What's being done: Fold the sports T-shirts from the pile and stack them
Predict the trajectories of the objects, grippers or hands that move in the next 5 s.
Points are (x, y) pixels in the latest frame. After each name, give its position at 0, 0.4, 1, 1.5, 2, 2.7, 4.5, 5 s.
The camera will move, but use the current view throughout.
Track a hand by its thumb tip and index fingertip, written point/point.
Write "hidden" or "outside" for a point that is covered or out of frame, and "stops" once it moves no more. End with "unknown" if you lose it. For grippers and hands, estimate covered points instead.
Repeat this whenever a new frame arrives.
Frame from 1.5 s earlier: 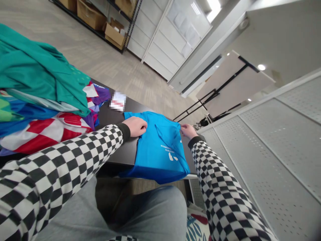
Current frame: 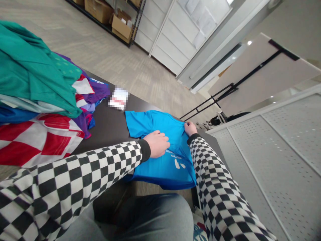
bright blue sports T-shirt: (164, 149) (165, 148) (165, 148) (168, 157) (166, 152) (162, 151) (157, 147) (159, 147)
left hand: (165, 148)/(163, 148) (166, 149)/(165, 145) (165, 149)/(166, 145) (178, 163)/(178, 158) (191, 199)/(192, 196) (183, 186)/(176, 193) (167, 195)/(167, 196) unknown
right hand: (186, 124)/(186, 123) (187, 123)/(186, 124) (211, 162)/(209, 161) (198, 182)/(198, 183) (205, 191)/(201, 190) (198, 182)/(196, 181) (178, 150)/(178, 142) (178, 150)/(178, 142)

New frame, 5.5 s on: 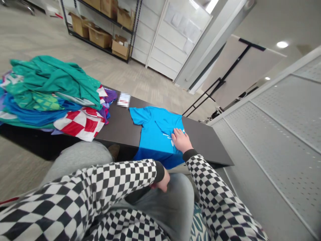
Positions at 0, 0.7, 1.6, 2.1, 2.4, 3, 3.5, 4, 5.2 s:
bright blue sports T-shirt: (159, 134) (163, 132) (169, 139) (167, 140) (169, 140) (169, 138) (168, 137) (171, 135) (172, 138)
left hand: (180, 172)/(176, 167) (133, 111)/(133, 113) (139, 114)/(140, 116) (152, 121)/(152, 123) (168, 121)/(169, 118) (163, 115)/(164, 113) (169, 127)/(170, 125) (170, 130)/(171, 126) (174, 140)/(175, 142)
right hand: (172, 135)/(172, 130) (134, 120)/(134, 118) (185, 133)/(187, 133) (182, 141)/(182, 138) (182, 143)/(181, 139) (182, 142)/(182, 140) (182, 142)/(182, 139) (151, 148)/(154, 159) (172, 156)/(175, 159)

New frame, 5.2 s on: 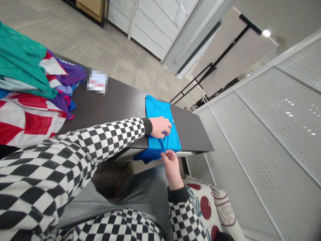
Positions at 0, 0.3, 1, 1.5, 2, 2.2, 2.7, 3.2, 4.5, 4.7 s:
left hand: (164, 134)/(164, 136) (161, 135)/(161, 136) (155, 131)/(158, 133) (155, 126)/(158, 128) (162, 134)/(164, 134) (164, 133)/(164, 135) (164, 134)/(165, 133) (166, 131)/(168, 130) (148, 169)/(145, 164) (148, 175)/(146, 170)
right hand: (162, 152)/(165, 154) (164, 153)/(163, 154) (160, 154)/(159, 155) (159, 154)/(158, 156) (164, 154)/(163, 154) (166, 154)/(165, 153) (166, 153)/(165, 154) (166, 152)/(164, 156) (162, 166)/(163, 163) (164, 164)/(165, 163)

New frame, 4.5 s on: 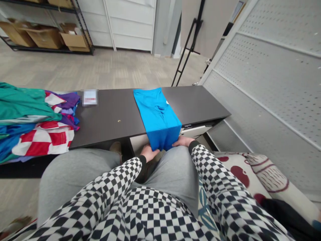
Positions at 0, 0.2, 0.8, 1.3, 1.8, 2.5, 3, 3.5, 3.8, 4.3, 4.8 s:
bright blue sports T-shirt: (159, 119) (159, 121) (162, 128) (157, 114) (152, 105) (152, 107) (153, 117) (147, 142) (151, 125) (142, 115) (137, 110)
left hand: (159, 152)/(156, 150) (159, 157)/(156, 154) (155, 151)/(145, 140) (153, 133)/(155, 125) (137, 98)/(138, 95) (148, 135)/(153, 125) (145, 135)/(148, 137) (132, 113)/(133, 113) (127, 106)/(129, 106) (112, 97)/(117, 96) (113, 99)/(118, 97)
right hand: (172, 147)/(173, 144) (173, 144)/(174, 143) (184, 139)/(181, 134) (186, 113)/(186, 111) (163, 92)/(165, 91) (167, 130)/(161, 117) (180, 132)/(174, 130) (167, 112)/(168, 113) (154, 105)/(153, 105) (135, 89)/(134, 86) (138, 127)/(137, 125)

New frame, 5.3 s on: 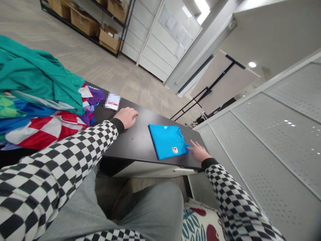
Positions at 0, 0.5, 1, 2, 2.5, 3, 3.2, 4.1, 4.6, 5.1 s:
bright blue sports T-shirt: (168, 141) (172, 142) (181, 144) (183, 140) (187, 140) (199, 142) (199, 142) (203, 145) stops
green sports T-shirt: (38, 77) (38, 77) (38, 77) (38, 77) (38, 77) (38, 77) (38, 77) (38, 77) (39, 76) outside
left hand: (134, 117)/(137, 117) (135, 119)/(138, 119) (134, 120)/(137, 120) (134, 120)/(137, 120) (133, 121)/(135, 120) (133, 121)/(134, 122) (133, 122)/(134, 122) (135, 120)/(140, 121) (41, 73)/(26, 63) outside
right hand: (191, 152)/(185, 148) (175, 157)/(173, 155) (190, 142)/(190, 141) (181, 141)/(184, 137) (180, 139)/(186, 139) (194, 139)/(198, 141) (194, 139)/(199, 141) (175, 153)/(176, 145) (175, 152)/(175, 143) (175, 150)/(175, 145)

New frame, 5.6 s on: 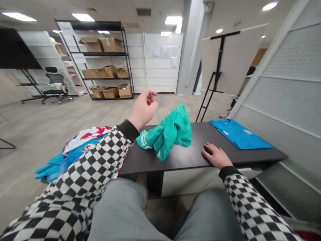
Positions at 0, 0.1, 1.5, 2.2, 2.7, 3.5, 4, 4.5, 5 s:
green sports T-shirt: (170, 133) (170, 147) (167, 139) (175, 154) (178, 152) (168, 147) (166, 146) (165, 149) (166, 150)
left hand: (154, 102)/(156, 96) (162, 128)/(163, 124) (143, 132)/(145, 132) (162, 159)/(165, 154) (151, 147)/(150, 150) (170, 160)/(169, 157) (171, 154)/(172, 157) (166, 154)/(163, 154) (165, 154)/(165, 154)
right hand: (203, 151)/(203, 146) (203, 151)/(203, 146) (201, 151)/(203, 152) (192, 158)/(202, 145) (214, 153)/(214, 153) (196, 145)/(198, 137) (191, 145)/(193, 148) (197, 152)/(196, 147) (192, 154)/(194, 152)

